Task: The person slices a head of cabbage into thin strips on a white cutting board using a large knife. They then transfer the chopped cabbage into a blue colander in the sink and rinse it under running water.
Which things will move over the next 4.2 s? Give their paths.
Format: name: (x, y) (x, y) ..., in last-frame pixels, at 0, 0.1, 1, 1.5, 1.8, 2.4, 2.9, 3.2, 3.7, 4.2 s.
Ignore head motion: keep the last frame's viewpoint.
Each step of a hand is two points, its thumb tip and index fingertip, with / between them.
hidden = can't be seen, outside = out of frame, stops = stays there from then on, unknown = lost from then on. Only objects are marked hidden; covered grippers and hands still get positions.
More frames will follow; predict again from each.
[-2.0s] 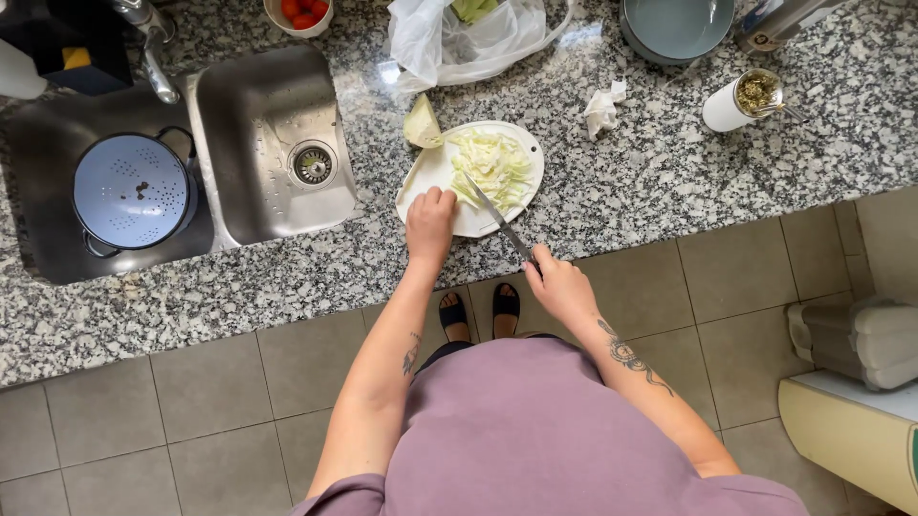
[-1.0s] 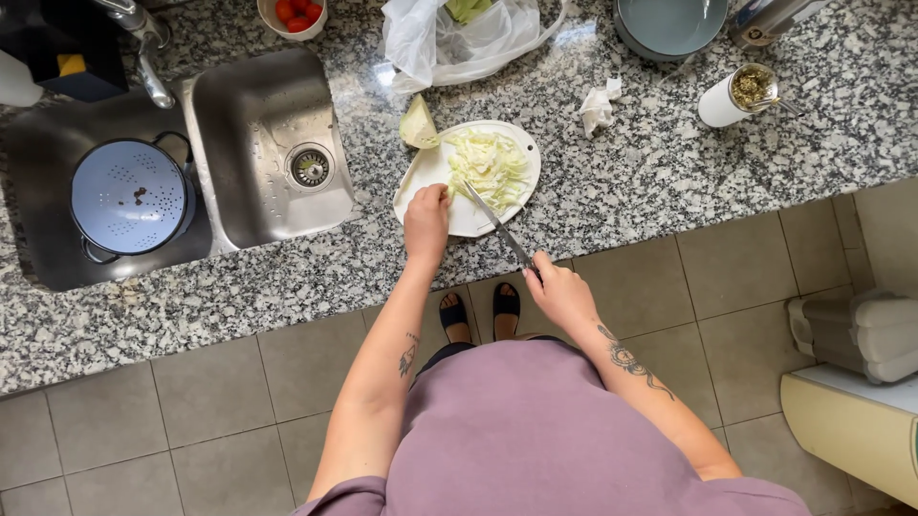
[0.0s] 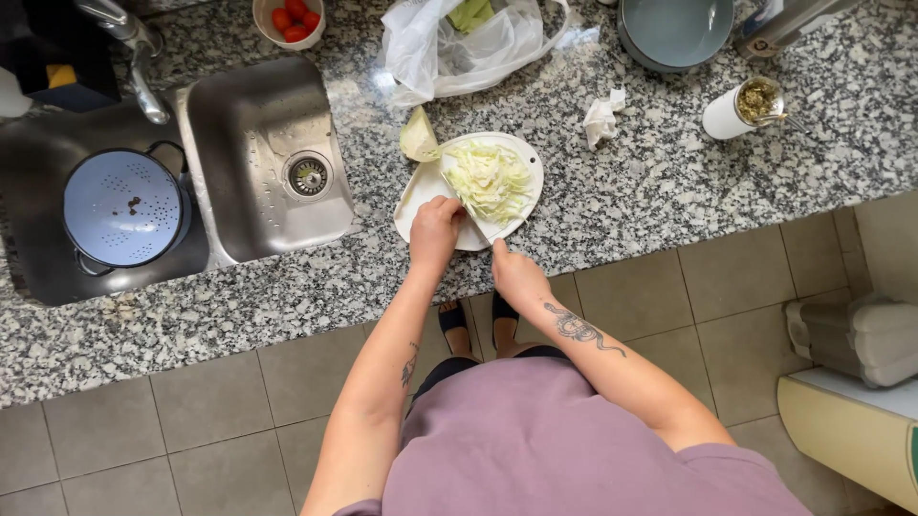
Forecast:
large knife with black handle: (480, 229) (483, 230) (490, 245) (475, 239) (493, 245) (486, 242) (469, 231) (491, 243) (475, 243) (471, 244)
right hand: (497, 262)/(501, 251) (504, 263)/(507, 249) (510, 270)/(513, 261) (494, 268)/(497, 259) (513, 273)/(520, 268) (512, 278)/(518, 269) (489, 258)/(493, 254) (513, 275)/(521, 271) (499, 270)/(500, 262) (494, 269)/(499, 270)

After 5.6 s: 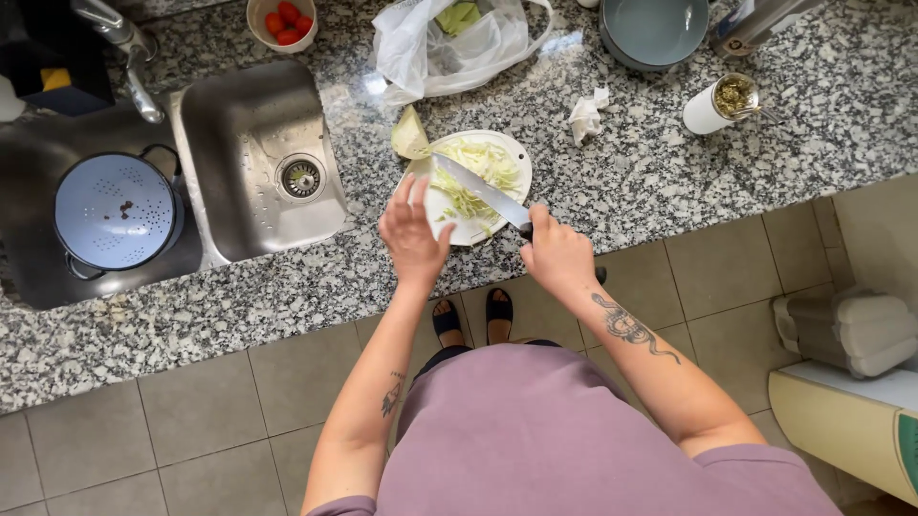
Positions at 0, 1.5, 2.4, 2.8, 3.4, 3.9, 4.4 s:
large knife with black handle: (502, 205) (568, 165) (604, 153) stops
white oval cutting board: (465, 186) (463, 187) (424, 245) (188, 336) (3, 266) outside outside
shredded cabbage: (476, 179) (476, 179) (410, 249) (129, 353) outside outside outside
chrome swivel faucet: (133, 75) (133, 75) (133, 75) (133, 75) (133, 75) (36, 88) (118, 93)
left hand: (448, 218)/(422, 176) (404, 194)/(396, 190) (351, 299)/(352, 288) (135, 416)/(146, 400) outside outside outside
right hand: (532, 248)/(536, 221) (588, 206)/(605, 183) (448, 331)/(446, 319) (297, 357)/(293, 337) (133, 130)/(139, 80) outside (87, 36)/outside

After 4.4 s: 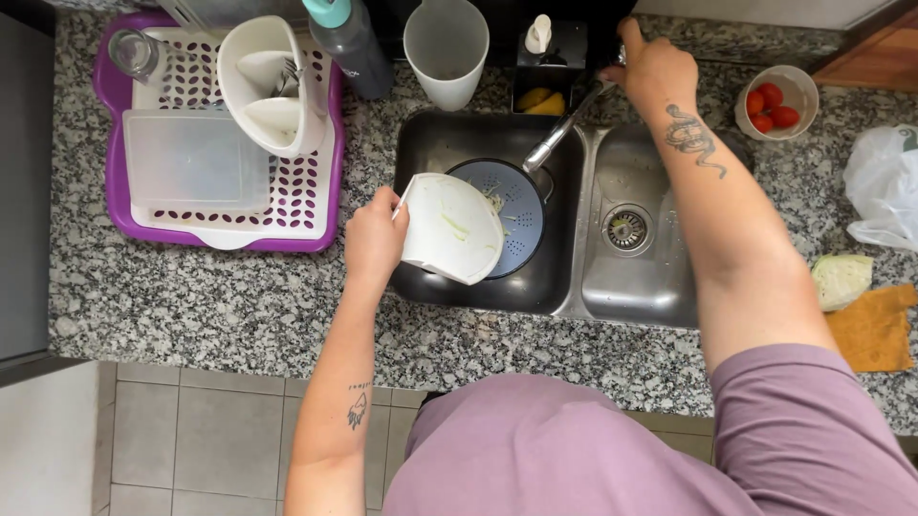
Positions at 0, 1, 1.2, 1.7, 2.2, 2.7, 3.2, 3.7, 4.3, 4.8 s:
white oval cutting board: (449, 228) (450, 245) (474, 260) (484, 204) (531, 197) (508, 176) (448, 166) (485, 218) (508, 188) (482, 180)
left hand: (399, 207)/(394, 210) (398, 257)/(395, 252) (446, 302)/(430, 283) (527, 302)/(488, 270) (468, 277)/(458, 257) (431, 194)/(425, 174) (375, 188)/(370, 165) (410, 220)/(403, 208) (443, 223)/(424, 193) (411, 213)/(388, 179)
right hand: (600, 71)/(629, 31) (615, 116)/(661, 89) (543, 295)/(532, 305) (547, 240)/(549, 225) (596, 196)/(586, 179) (583, 187)/(584, 173) (509, 172)/(511, 165) (548, 202)/(547, 191) (574, 184)/(573, 166) (555, 174)/(556, 163)

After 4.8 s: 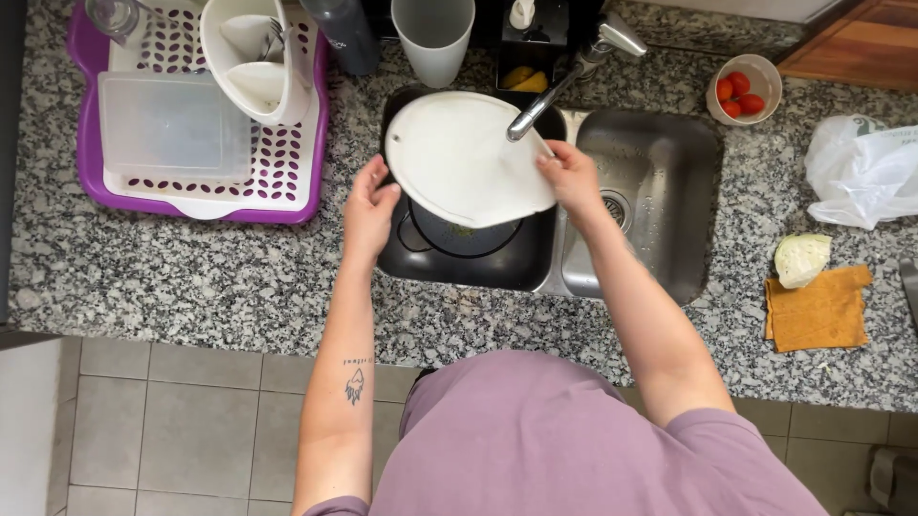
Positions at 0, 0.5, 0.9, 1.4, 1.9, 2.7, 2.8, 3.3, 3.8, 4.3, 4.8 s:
white oval cutting board: (468, 159) (578, 200) (632, 225) (642, 230) (640, 236) (640, 245) (636, 244) (643, 252) (650, 303) (653, 280) (670, 281)
shredded cabbage: (465, 188) (463, 190) (489, 190) (492, 193) (492, 204) (489, 192) (490, 192) (482, 200) (483, 204) (487, 212) (485, 192)
left hand: (396, 189)/(374, 154) (475, 206)/(438, 179) (477, 195)/(482, 171) (498, 208)/(470, 163) (496, 211)/(497, 181) (490, 188)/(482, 178) (481, 191)/(491, 176) (484, 230)/(500, 183) (471, 198)/(471, 184) (471, 199)/(502, 194) (482, 218)/(508, 178)
right hand: (539, 157)/(540, 146) (626, 210)/(618, 188) (688, 245)/(689, 224) (703, 250)/(707, 233) (698, 254)/(702, 236) (697, 261)/(699, 243) (692, 262)/(693, 242) (695, 275)/(701, 257) (704, 341)/(714, 326) (712, 319)/(727, 308) (725, 321)/(737, 305)

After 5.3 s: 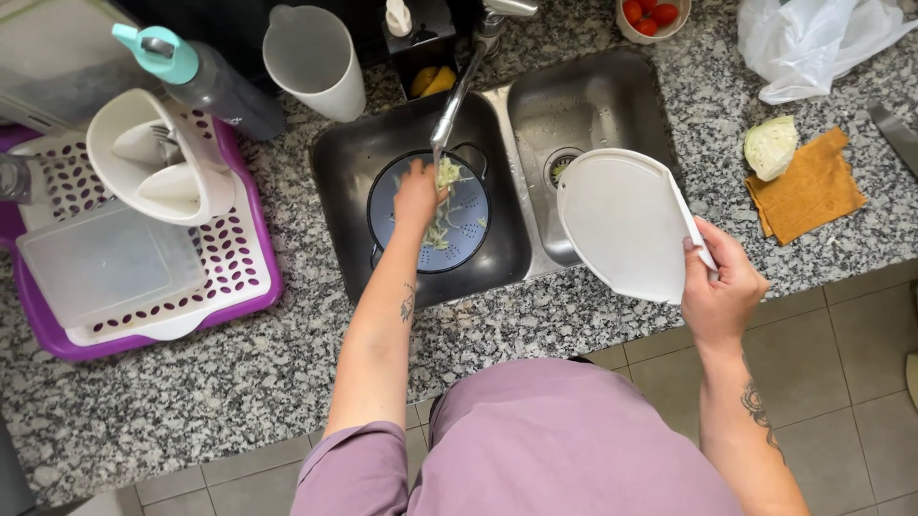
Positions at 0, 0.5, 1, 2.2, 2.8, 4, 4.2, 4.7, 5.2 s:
white oval cutting board: (627, 224) (629, 232) (656, 220) (699, 176) (641, 211) (638, 222) (643, 219) (638, 216) (648, 220)
shredded cabbage: (442, 193) (444, 211) (430, 197) (428, 205) (428, 205) (448, 205) (444, 204) (447, 220) (447, 220)
left hand: (446, 190)/(432, 175) (440, 217)/(449, 184) (460, 204)/(458, 191) (488, 230)/(490, 203) (488, 255)/(492, 225) (434, 221)/(441, 180) (433, 226)/(442, 215) (418, 197)/(415, 199) (434, 181)/(411, 195)
right hand: (695, 240)/(699, 222) (699, 248)/(705, 230) (724, 237)/(732, 221) (758, 193)/(764, 172) (711, 225)/(715, 206) (707, 238)/(713, 221) (712, 236)/(718, 219) (708, 231)/(715, 214) (719, 237)/(728, 220)

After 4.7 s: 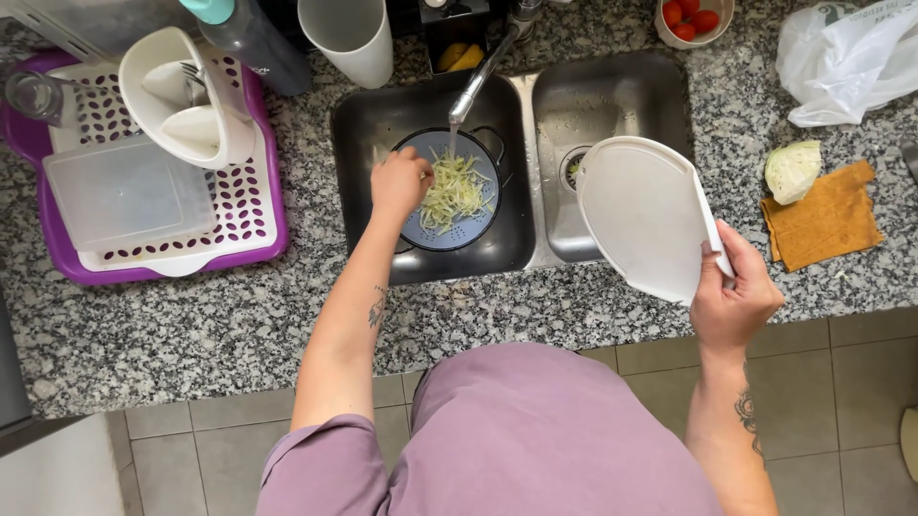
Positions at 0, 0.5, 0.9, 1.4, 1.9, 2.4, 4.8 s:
white oval cutting board: (645, 218) (655, 223) (676, 205) (618, 168) (398, 151) (510, 166) (90, 52)
left hand: (432, 175)/(429, 176) (449, 159)/(425, 171) (517, 86)/(533, 57) (543, 111)/(546, 77) (318, 170)/(304, 151) (448, 109)/(446, 87) (38, 143)/(55, 112)
right hand: (713, 241)/(722, 225) (722, 248)/(734, 232) (741, 239)/(749, 222) (701, 198)/(704, 188) (470, 135)/(470, 128) (571, 149)/(570, 135) (531, 350)/(532, 334)

